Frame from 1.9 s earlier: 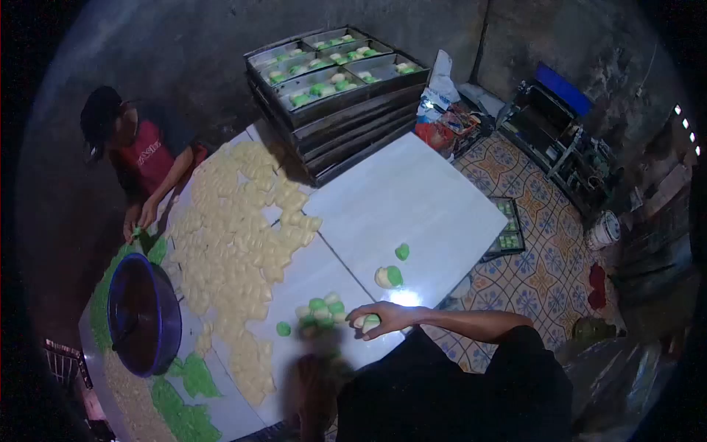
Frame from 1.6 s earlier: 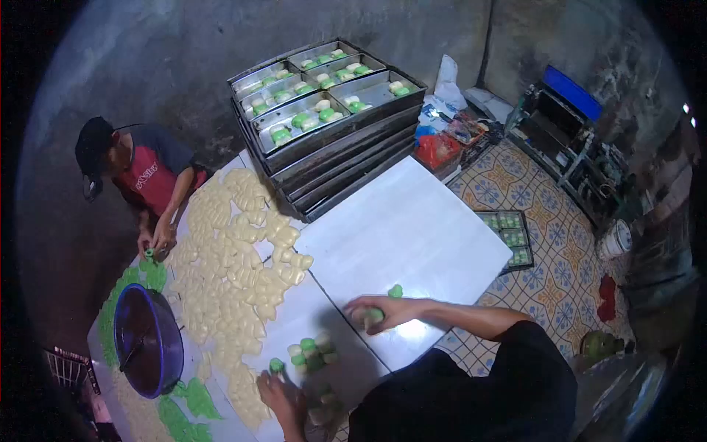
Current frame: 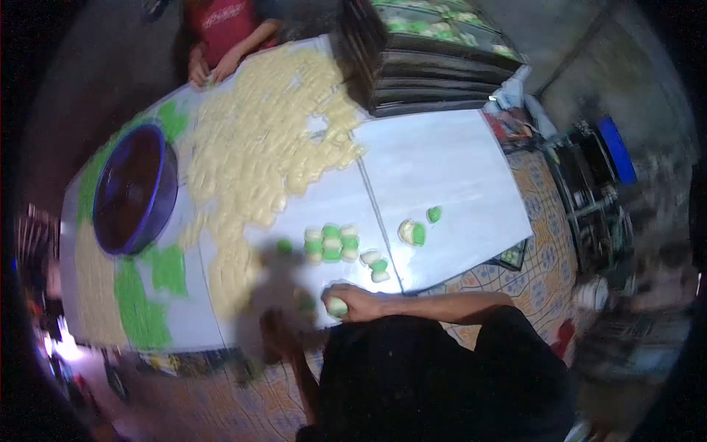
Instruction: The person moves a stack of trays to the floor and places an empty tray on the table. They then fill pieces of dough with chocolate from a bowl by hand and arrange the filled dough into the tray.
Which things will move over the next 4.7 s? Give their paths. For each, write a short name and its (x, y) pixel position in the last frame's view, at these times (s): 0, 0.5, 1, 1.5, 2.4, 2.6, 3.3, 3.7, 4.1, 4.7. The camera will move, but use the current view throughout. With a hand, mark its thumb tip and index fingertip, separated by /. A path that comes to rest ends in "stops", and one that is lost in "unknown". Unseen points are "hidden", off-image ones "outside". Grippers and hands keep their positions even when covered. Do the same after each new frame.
six-pan tray full of dough balls: (431, 22) (431, 22) (431, 22) (446, 33) (476, 44) (483, 44) (559, 198) (534, 184) (503, 168) (519, 234)
row of cream and green dough balls: (336, 306) (532, 57) (530, 70) (541, 78) (560, 93) (570, 111) (581, 295) (569, 234) (527, 191) (522, 197)
left hand: (275, 313)/(272, 309) (312, 235)/(305, 226) (403, 23)/(383, 22) (398, 31)/(380, 27) (410, 38)/(402, 31) (409, 32)/(400, 26) (485, 161)/(483, 160) (499, 176)/(497, 177) (483, 178)/(481, 180) (488, 252)/(485, 249)
right hand: (337, 311)/(329, 300) (535, 64)/(534, 32) (528, 47)/(531, 31) (506, 68)/(493, 54) (559, 70)/(558, 69) (574, 83)/(574, 85) (604, 270)/(605, 276) (574, 221)/(576, 223) (531, 182)/(533, 181) (515, 254)/(511, 253)

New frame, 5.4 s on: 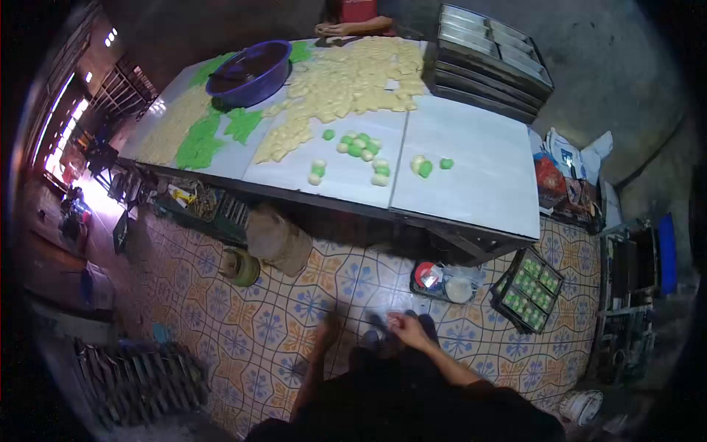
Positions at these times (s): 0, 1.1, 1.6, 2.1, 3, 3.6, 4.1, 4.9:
six-pan metal baking tray: (494, 46) (494, 46) (494, 46) (494, 47) (502, 187) (488, 174) stops
cluster of green and cream dough balls: (359, 145) (359, 145) (359, 145) (359, 145) (359, 145) (359, 145) (339, 147) (461, 198)
green dough piece: (425, 168) (425, 168) (425, 168) (424, 173) (421, 183) (403, 149) stops
green dough piece: (446, 164) (446, 164) (446, 164) (444, 163) (420, 163) (386, 139) stops
left hand: (340, 317)/(339, 311) (352, 95)/(348, 89) (342, 87)/(342, 86) (440, 167)/(445, 165) (421, 165)/(421, 153) (360, 116)/(357, 109) (322, 142)/(324, 136) (450, 205)/(457, 185)
right hand: (393, 321)/(391, 312) (359, 121)/(355, 115) (468, 71)/(469, 78) (503, 66)/(504, 73) (518, 254)/(519, 258) (456, 179)/(460, 169) (339, 150)/(332, 139) (478, 196)/(486, 180)

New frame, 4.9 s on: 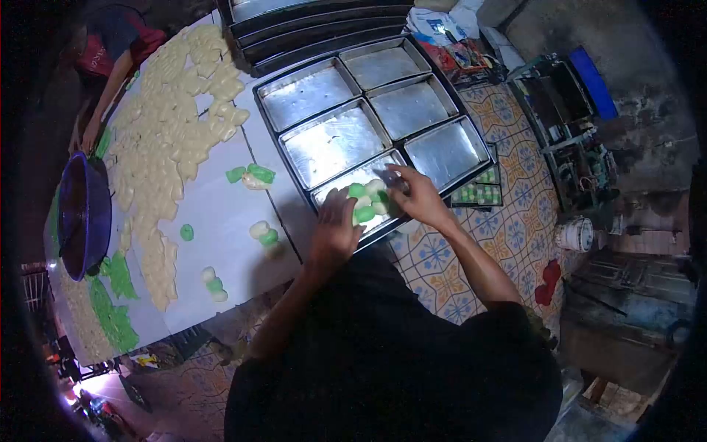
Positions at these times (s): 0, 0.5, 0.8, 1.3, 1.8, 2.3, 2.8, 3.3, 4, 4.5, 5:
row of cream and green dough balls: (267, 239) (267, 239) (267, 239) (267, 239) (267, 239) (267, 239) (262, 236) (326, 168) (348, 130) stops
row of cream and green dough balls: (214, 284) (214, 284) (214, 284) (214, 284) (214, 284) (214, 284) (210, 280) (260, 203) (304, 148) (302, 151) (302, 154)
left hand: (360, 221)/(353, 196) (353, 224)/(351, 201) (366, 220)/(360, 194) (355, 225)/(353, 211) (353, 230)/(350, 215) (239, 277)/(232, 269) (219, 270)/(203, 268) (254, 203)/(259, 187) (325, 160)/(301, 127) (216, 274)/(205, 262) (193, 281)/(190, 271)
right hand: (387, 191)/(384, 160) (392, 194)/(385, 174) (386, 196)/(381, 171) (371, 216)/(353, 187) (375, 207)/(352, 183) (311, 232)/(296, 215) (256, 254)/(246, 222) (318, 181)/(313, 148) (354, 143)/(342, 114) (304, 162)/(288, 135) (248, 196)/(239, 187)

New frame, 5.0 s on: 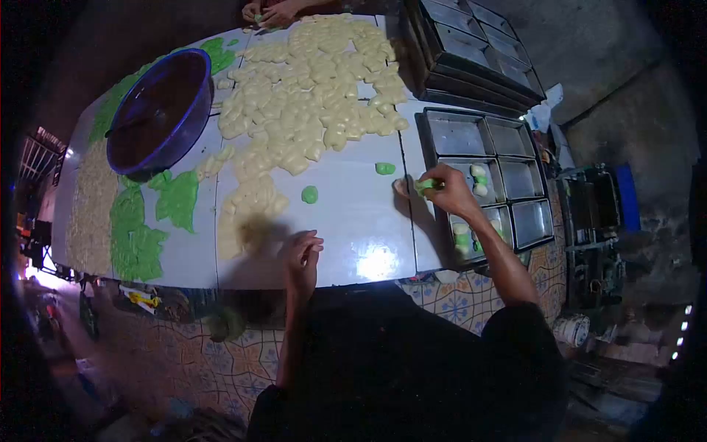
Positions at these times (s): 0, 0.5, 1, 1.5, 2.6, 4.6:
green dough piece: (425, 185) (302, 221) (175, 105) (202, 136) (340, 253) (352, 220)
cream dough piece: (401, 188) (401, 188) (401, 188) (401, 188) (401, 188) (234, 134)
left hand: (318, 243)/(320, 231) (288, 225)/(286, 216) (154, 97)/(171, 97) (162, 110)/(196, 118) (322, 237)/(324, 226) (187, 99)/(221, 110)
right hand: (423, 191)/(416, 181) (290, 206)/(282, 201) (227, 165)/(247, 133) (239, 151)/(241, 146) (343, 246)/(331, 228) (273, 156)/(277, 144)

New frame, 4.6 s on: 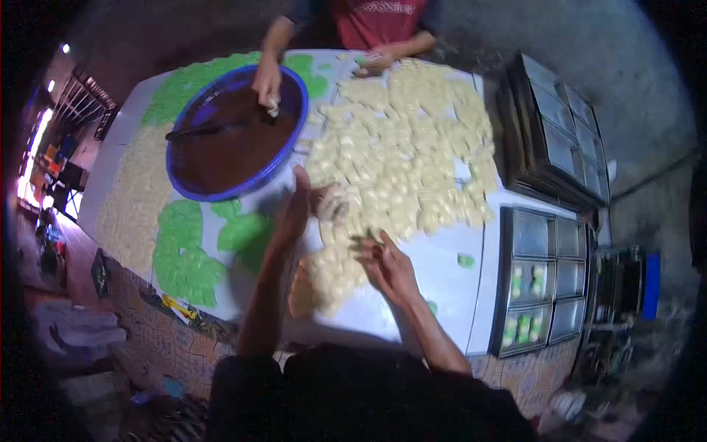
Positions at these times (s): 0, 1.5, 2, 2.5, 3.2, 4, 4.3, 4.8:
cream dough piece: (335, 203) (429, 295) hidden hidden (434, 298) stops
green dough piece: (465, 260) (465, 260) (401, 288) (403, 271) (410, 290) (416, 309) (436, 327) (422, 343)
left hand: (295, 161)/(327, 175) (378, 304)/(381, 298) (403, 306)/(403, 291) (323, 263)/(369, 256) (289, 163)/(286, 160) (415, 322)/(421, 308) (438, 337)/(436, 329) (422, 338)/(427, 307)
right hand: (382, 250)/(382, 229) (449, 291)/(445, 284) (408, 306)/(405, 297) (397, 303)/(373, 253) (372, 255)/(374, 228) (427, 333)/(433, 315) (447, 340)/(450, 328) (433, 339)/(422, 325)

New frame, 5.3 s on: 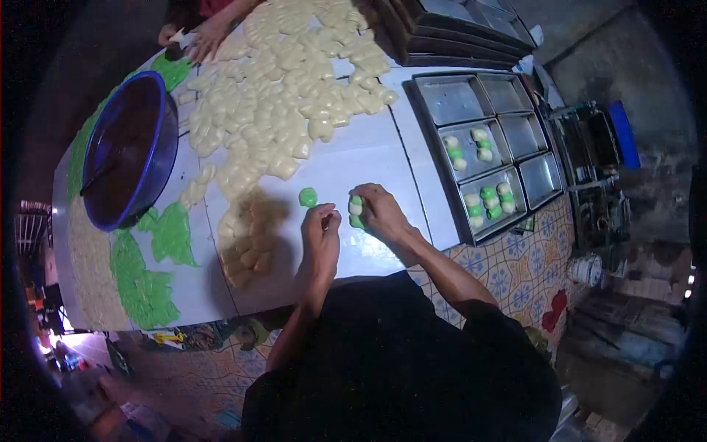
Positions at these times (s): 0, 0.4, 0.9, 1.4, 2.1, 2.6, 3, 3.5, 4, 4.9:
green dough piece: (357, 221) (415, 189) (471, 157) stops
cream dough piece: (355, 209) (393, 189) (436, 167) (471, 149) stops
green dough piece: (356, 200) (412, 168) (468, 138) stops
round green dough piece: (308, 197) (308, 197) (308, 197) (308, 197) (306, 244) (131, 142) (170, 173) (269, 235) (337, 278) (314, 255)
left hand: (336, 213)/(333, 205) (327, 216)/(325, 208) (322, 209)/(332, 209) (293, 236)/(296, 232) (297, 250)/(295, 241) (126, 139)/(134, 140) (131, 167)/(140, 170) (264, 240)/(266, 228) (331, 275)/(299, 245) (258, 249)/(241, 239)
right hand: (366, 200)/(356, 190) (359, 207)/(357, 191) (470, 130)/(469, 118) (355, 183)/(349, 165) (292, 240)/(276, 240) (210, 218)/(214, 172) (214, 212)/(221, 178) (280, 249)/(271, 237) (336, 268)/(328, 250) (252, 236)/(257, 233)

